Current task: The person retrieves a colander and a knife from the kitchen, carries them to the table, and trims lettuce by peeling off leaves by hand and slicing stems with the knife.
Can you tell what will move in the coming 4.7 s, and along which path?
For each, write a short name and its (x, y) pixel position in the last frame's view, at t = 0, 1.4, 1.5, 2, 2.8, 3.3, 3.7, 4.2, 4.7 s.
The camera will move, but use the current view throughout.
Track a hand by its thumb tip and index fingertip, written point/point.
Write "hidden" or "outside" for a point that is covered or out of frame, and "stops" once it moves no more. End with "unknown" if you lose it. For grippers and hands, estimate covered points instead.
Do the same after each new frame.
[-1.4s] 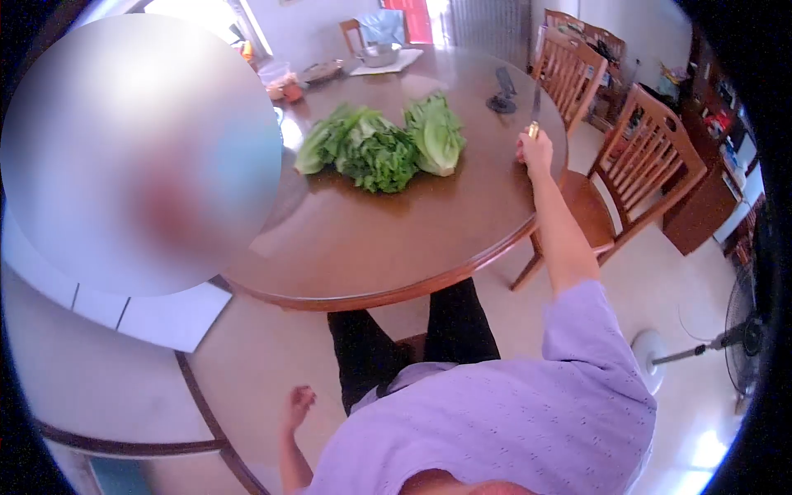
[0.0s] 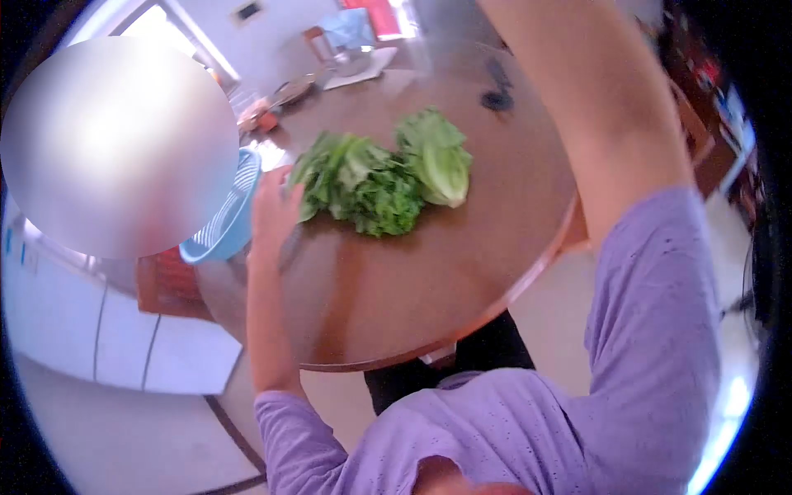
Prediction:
knife with gold handle: hidden (468, 137) (472, 160) (457, 159) (499, 151) (487, 151) stops
head of romaine lettuce: (324, 171) (318, 178) (312, 175) (264, 143) (287, 132) (285, 144) (288, 143) (291, 153) (269, 162)
narrow lettuce leaf: hidden (330, 174) (330, 174) (294, 178) (308, 240) stops

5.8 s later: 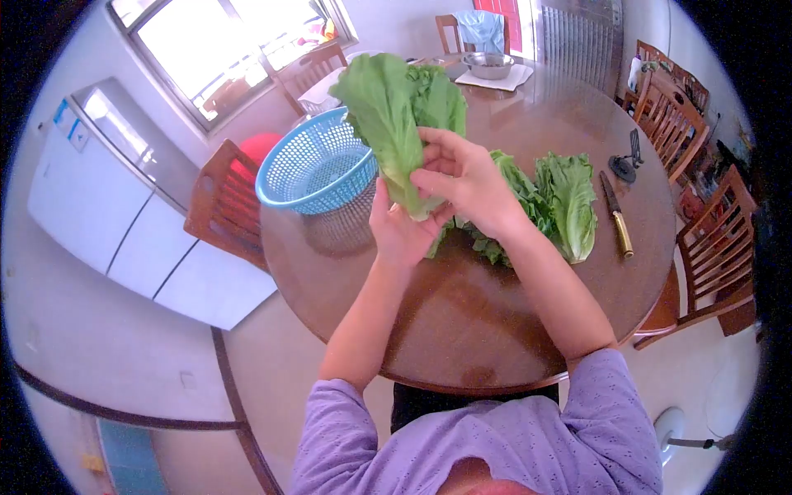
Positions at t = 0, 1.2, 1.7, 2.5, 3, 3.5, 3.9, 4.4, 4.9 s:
head of romaine lettuce: (427, 111) (383, 139) (383, 131) (365, 127) (359, 132) (373, 128) (386, 124) (395, 120) (428, 109)
broad lettuce leaf: (384, 124) (418, 117) (437, 121) (425, 112) (443, 146) (563, 55) (566, 115) (529, 146) (529, 146)
left hand: (377, 178)/(419, 158) (365, 176)/(408, 154) (366, 177)/(409, 156) (375, 178)/(401, 154) (366, 174)/(388, 153) (371, 177)/(402, 154) (387, 179)/(405, 156) (427, 188)/(383, 159) (446, 197)/(392, 159)
right hand: (419, 176)/(412, 140) (450, 154)/(447, 106) (450, 145)/(456, 104) (425, 161)/(418, 143) (417, 220)/(413, 201) (564, 128)/(568, 118) (583, 151)/(590, 141) (434, 192)/(444, 129) (446, 177)/(444, 140)

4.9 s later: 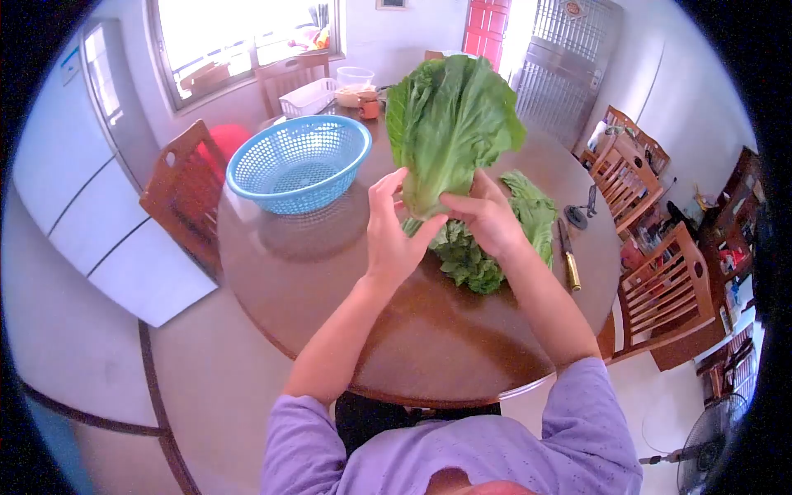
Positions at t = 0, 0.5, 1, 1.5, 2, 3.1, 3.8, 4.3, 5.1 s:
head of romaine lettuce: (443, 134) (440, 141) (430, 147) (428, 150) (415, 150) (409, 142) (393, 146) (399, 168) (394, 157)
large ruffled lettuce leaf: hidden hidden (465, 137) (471, 140) (481, 141) (492, 156) (519, 179) (520, 182) (585, 124)
left hand: (440, 215)/(400, 170) (428, 209)/(423, 183) (426, 209)/(405, 176) (394, 189)/(409, 176) (392, 187)/(404, 177) (406, 197)/(395, 174) (384, 189)/(385, 166) (380, 198)/(378, 179) (376, 192)/(379, 176)
right hand: (446, 196)/(445, 165) (451, 207)/(444, 175) (481, 164)/(474, 153) (511, 158)/(499, 143) (518, 159)/(505, 137) (452, 216)/(451, 191) (492, 227)/(491, 213) (505, 229)/(501, 222) (576, 155)/(577, 151)

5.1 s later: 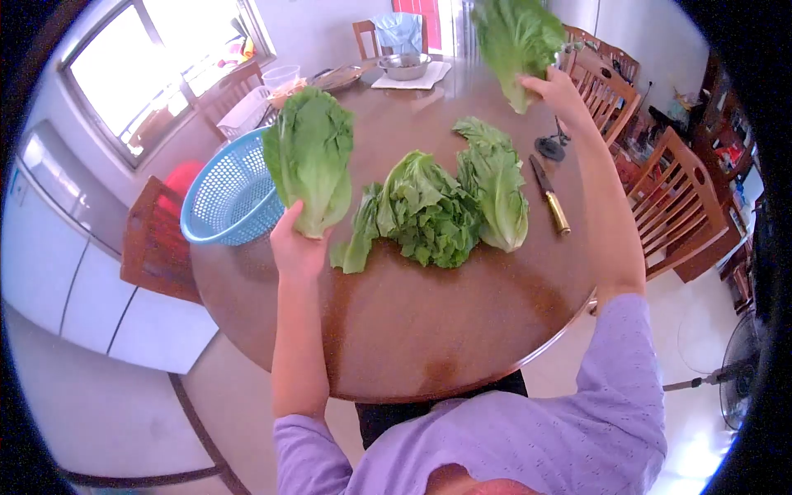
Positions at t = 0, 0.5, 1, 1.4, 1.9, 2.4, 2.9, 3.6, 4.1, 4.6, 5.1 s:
head of romaine lettuce: (309, 158) (300, 152) (281, 150) (304, 136) (316, 145) (281, 175) (288, 176) (310, 184) (296, 183) (307, 185) (319, 183)
large ruffled lettuce leaf: (517, 43) (460, 132) stops
left hand: (300, 203)/(304, 182) (301, 206)/(292, 178) (341, 206)/(275, 183) (340, 213)/(278, 180) (302, 199)/(302, 175) (268, 206)/(306, 168) (289, 208)/(307, 168) (319, 209)/(322, 170) (312, 203)/(309, 175) (329, 204)/(311, 181) (346, 209)/(318, 184)
right hand: (520, 82)/(522, 77) (499, 123)/(504, 115) (313, 223)/(317, 149) (336, 194)/(346, 138) (351, 220)/(351, 148) (334, 242)/(323, 167) (306, 220)/(293, 175) (345, 169)/(337, 158) (337, 232)/(337, 194) (354, 219)/(359, 213) (372, 216)/(368, 204)

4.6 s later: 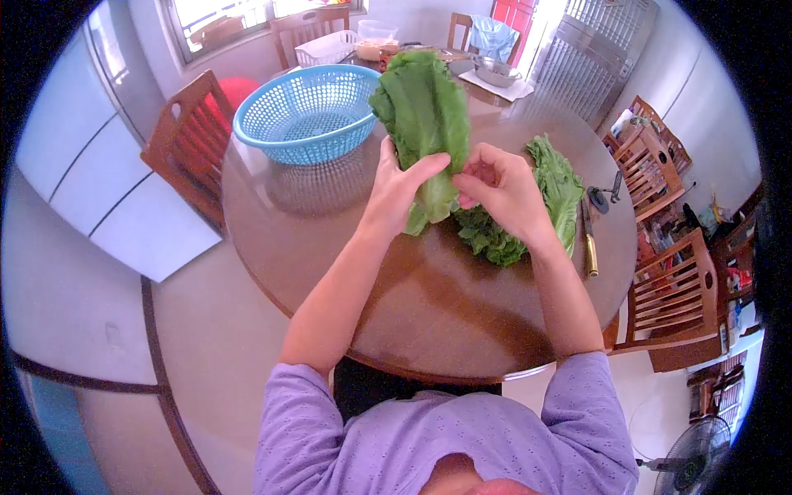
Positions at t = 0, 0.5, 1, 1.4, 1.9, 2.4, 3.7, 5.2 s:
head of romaine lettuce: (423, 130) (438, 134) (445, 138) (438, 136) (446, 137) (450, 135) (464, 131) (485, 152)
small lettuce scraps: hidden hidden hidden hidden hidden hidden (525, 133) (553, 174)
left hand: (443, 157)/(416, 130) (459, 168)/(424, 135) (457, 167)/(432, 139) (452, 163)/(428, 138) (455, 169)/(424, 136) (457, 174)/(421, 130) (452, 178)/(412, 112) (447, 189)/(457, 131)
right hand: (458, 181)/(465, 178) (477, 186)/(477, 174) (498, 164)/(493, 158) (469, 177)/(472, 161) (511, 152)/(507, 137) (506, 154)/(502, 139) (521, 139)/(516, 128) (547, 168)/(532, 142)

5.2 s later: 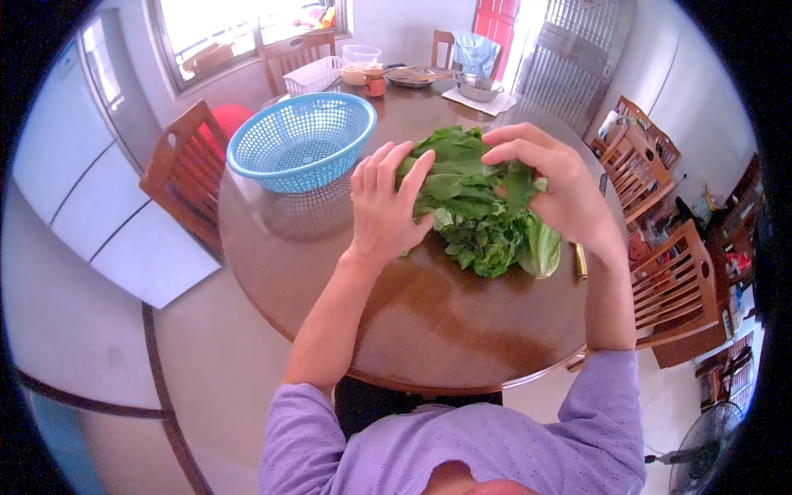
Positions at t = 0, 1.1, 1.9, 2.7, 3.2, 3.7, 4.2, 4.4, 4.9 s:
head of romaine lettuce: (458, 171) (443, 160) (347, 152) (396, 136) (388, 140) (396, 142) (400, 148) (392, 143) (393, 136)
small lettuce scraps: (522, 186) (581, 98) hidden hidden hidden hidden hidden hidden hidden
left hand: (428, 209)/(430, 154) (415, 198)/(402, 142) (304, 168)/(383, 137) (361, 159)/(388, 151) (362, 164)/(392, 143) (362, 160)/(398, 141) (363, 161)/(403, 147) (363, 160)/(397, 145) (407, 173)/(383, 150)
right hand: (518, 180)/(499, 158) (569, 93)/(565, 84) (512, 123)/(515, 125) (404, 158)/(438, 95) (430, 152)/(439, 102) (456, 134)/(441, 111) (456, 129)/(446, 107) (462, 134)/(463, 104) (464, 194)/(465, 150)

